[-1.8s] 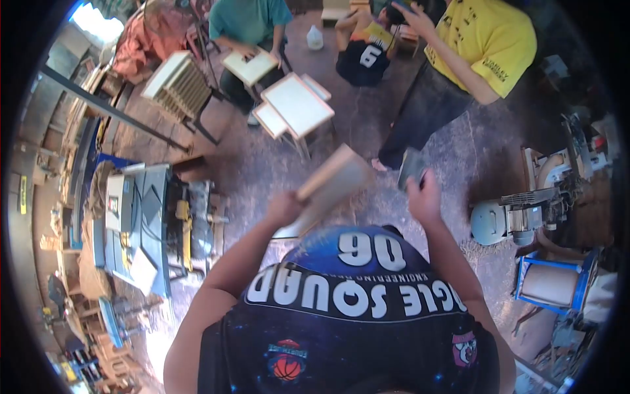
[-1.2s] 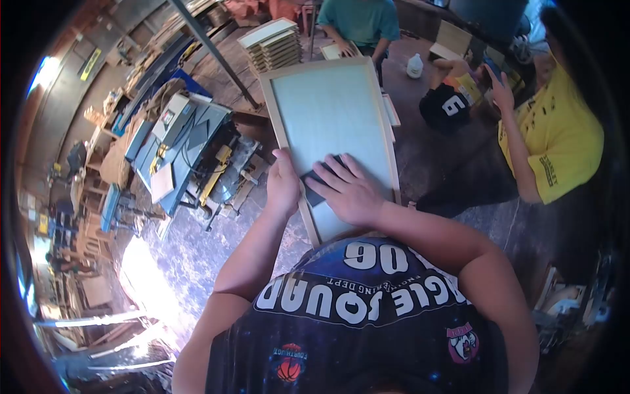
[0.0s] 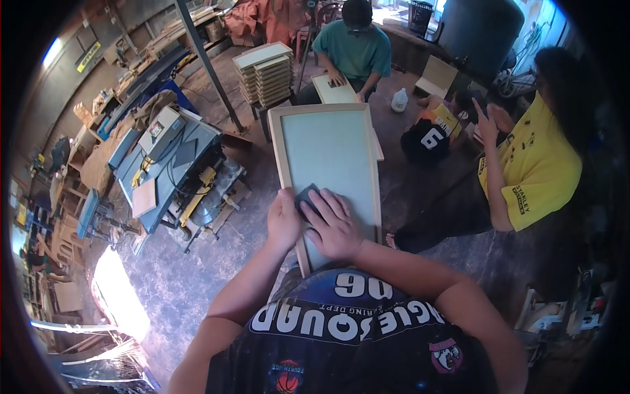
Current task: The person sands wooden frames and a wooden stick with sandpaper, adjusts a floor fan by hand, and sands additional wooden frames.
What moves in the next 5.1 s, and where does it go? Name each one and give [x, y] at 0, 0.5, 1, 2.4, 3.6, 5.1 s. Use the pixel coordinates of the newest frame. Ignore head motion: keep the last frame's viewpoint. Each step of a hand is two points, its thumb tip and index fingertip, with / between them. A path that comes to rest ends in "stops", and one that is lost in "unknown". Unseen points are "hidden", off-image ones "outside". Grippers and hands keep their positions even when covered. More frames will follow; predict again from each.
wooden frame with pale panel: [329, 177] [298, 135] [302, 125] [264, 101] [279, 114] [264, 102]
dark sandpaper piece: [311, 203] [274, 150] [283, 93] [291, 71] [296, 121] [288, 87]
left hand: [283, 187]/[302, 195] [254, 140]/[267, 156] [255, 126]/[272, 140] [226, 110]/[240, 123] [237, 109]/[253, 115] [233, 109]/[247, 120]
right hand: [310, 226]/[305, 199] [273, 171]/[271, 142] [271, 113]/[276, 88] [284, 92]/[294, 62] [272, 147]/[295, 117] [276, 98]/[286, 76]

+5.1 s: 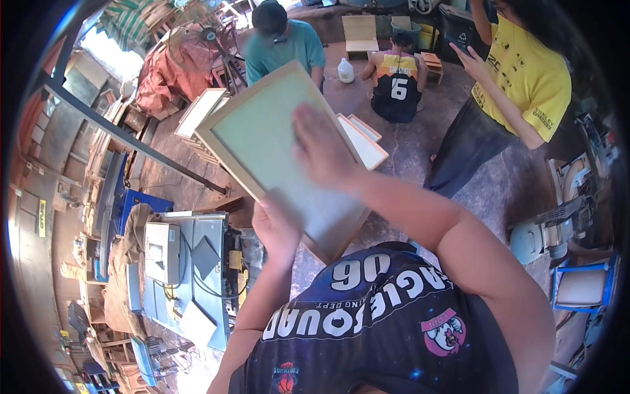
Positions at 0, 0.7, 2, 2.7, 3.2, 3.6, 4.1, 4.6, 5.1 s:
wooden frame with pale panel: [290, 163] [289, 168] [299, 203] [303, 230] [262, 217] [206, 186] [221, 191] [266, 161] [248, 188]
dark sandpaper piece: [303, 128] hidden [308, 164] [298, 174] [270, 157] [208, 152] [197, 188] [219, 189] hidden
left hand: [261, 196]/[281, 195] [230, 178]/[259, 171] [293, 256]/[288, 259] [303, 261]/[298, 270] [280, 255]/[277, 257] [200, 226]/[180, 218] [211, 195]/[195, 186] [237, 195]/[229, 198] [199, 214]/[195, 218]
right hand: [296, 149]/[292, 117] [314, 235]/[281, 217] [312, 170]/[287, 156] [313, 169]/[290, 169] [272, 149]/[267, 150] [204, 158]/[192, 148] [207, 187]/[188, 178] [238, 183]/[219, 181] [302, 134]/[292, 131]

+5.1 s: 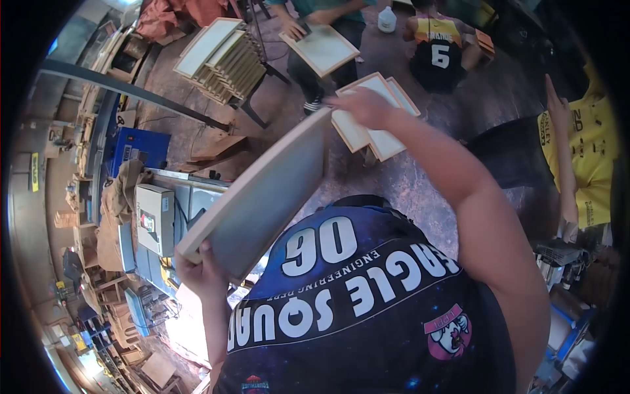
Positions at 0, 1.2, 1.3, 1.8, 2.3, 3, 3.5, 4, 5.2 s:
wooden frame with pale panel: [264, 197] [281, 177] [301, 148] [275, 186] [253, 178] [346, 147] [332, 158] [302, 180] [331, 133]
dark sandpaper piece: hidden [299, 117] [235, 184] [294, 122] [386, 95] [272, 147] [264, 186] hidden [431, 83]
left hand: [200, 239]/[195, 235] [262, 190]/[253, 184] [271, 191]/[260, 183] [258, 205]/[246, 197] [218, 209]/[216, 201] [298, 184]/[286, 173] [289, 203]/[282, 201] [261, 218]/[256, 213] [211, 170]/[209, 152]
right hand: [342, 113]/[329, 105] [324, 129]/[300, 116] [270, 185]/[238, 176] [297, 152]/[272, 142] [395, 96]/[393, 91] [293, 149]/[270, 140] [303, 197]/[276, 188] [379, 113]/[366, 103] [435, 93]/[427, 90]

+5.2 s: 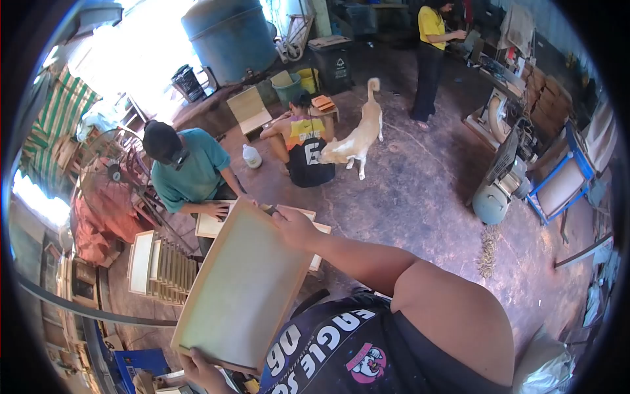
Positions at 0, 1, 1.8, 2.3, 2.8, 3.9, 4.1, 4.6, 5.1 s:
wooden frame with pale panel: [244, 289] [239, 344] [242, 351] [234, 342] [233, 348] [242, 333] [267, 314] [235, 301] [230, 290]
dark sandpaper piece: [269, 210] [201, 320] [192, 342] [222, 352] [183, 341] [270, 336] [270, 317] [280, 305] [267, 242]
left hand: [190, 350]/[183, 341] [174, 328]/[184, 313] [179, 344]/[184, 327] [173, 348]/[174, 328] [171, 347]/[171, 331] [233, 344]/[226, 336] [254, 339]/[251, 335] [237, 334]/[228, 333] [229, 331]/[217, 328]
right hand: [275, 214]/[272, 215] [203, 317]/[198, 308] [195, 344]/[197, 343] [230, 352]/[228, 351] [195, 348]/[195, 346] [278, 334]/[274, 338] [283, 307]/[269, 318] [292, 296]/[279, 307] [274, 242]/[262, 244]

